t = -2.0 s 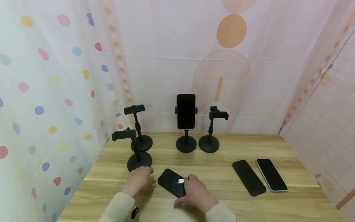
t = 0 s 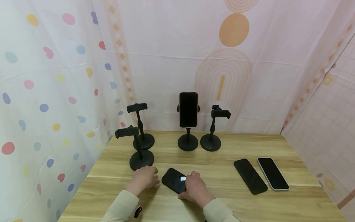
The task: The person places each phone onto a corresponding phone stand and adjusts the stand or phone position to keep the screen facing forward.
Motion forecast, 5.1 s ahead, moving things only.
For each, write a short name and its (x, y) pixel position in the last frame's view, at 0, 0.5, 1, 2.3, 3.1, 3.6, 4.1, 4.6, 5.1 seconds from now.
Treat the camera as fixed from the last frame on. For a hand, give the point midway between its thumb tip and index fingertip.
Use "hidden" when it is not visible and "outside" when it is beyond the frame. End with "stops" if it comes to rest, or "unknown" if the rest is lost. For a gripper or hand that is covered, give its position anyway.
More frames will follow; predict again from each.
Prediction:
black smartphone: (178, 183) (179, 183) (182, 184) (193, 180) (203, 173) (206, 169) (212, 164) (217, 160) (220, 158)
left hand: (150, 178) (150, 179) (152, 179) (155, 180) (156, 181) (157, 181) (160, 180) (162, 178) (168, 171)
right hand: (175, 188) (176, 188) (180, 189) (192, 186) (200, 179) (203, 175) (207, 170) (210, 167) (213, 165)

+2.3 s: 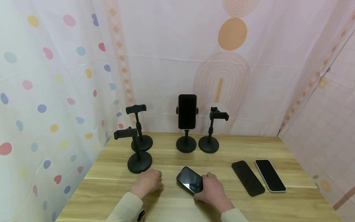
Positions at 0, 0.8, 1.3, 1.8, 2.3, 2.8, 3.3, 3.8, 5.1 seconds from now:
black smartphone: (191, 181) (201, 174) (205, 170) (210, 166) (215, 162) (218, 160) (221, 159) (223, 158) (225, 153)
left hand: (153, 182) (155, 183) (156, 182) (158, 182) (160, 179) (166, 173) (172, 164) (179, 154) (200, 124)
right hand: (191, 187) (199, 181) (201, 176) (206, 172) (209, 168) (212, 167) (213, 165) (215, 164) (216, 159)

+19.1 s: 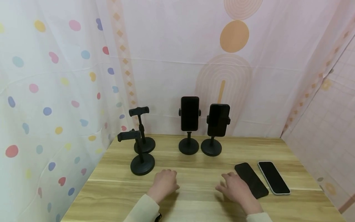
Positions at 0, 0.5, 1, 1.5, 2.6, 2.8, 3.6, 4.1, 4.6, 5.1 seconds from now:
black phone stand with round base: (139, 150) (139, 150) (139, 150) (139, 150) (139, 150) (139, 150) (140, 150) (139, 150) (143, 151) (152, 150)
left hand: (168, 183) (156, 184) (145, 174) (136, 169) (129, 155) (129, 151) (133, 150) (133, 150) (137, 149) (146, 150)
right hand: (211, 181) (211, 184) (212, 186) (211, 187) (210, 187) (211, 187) stops

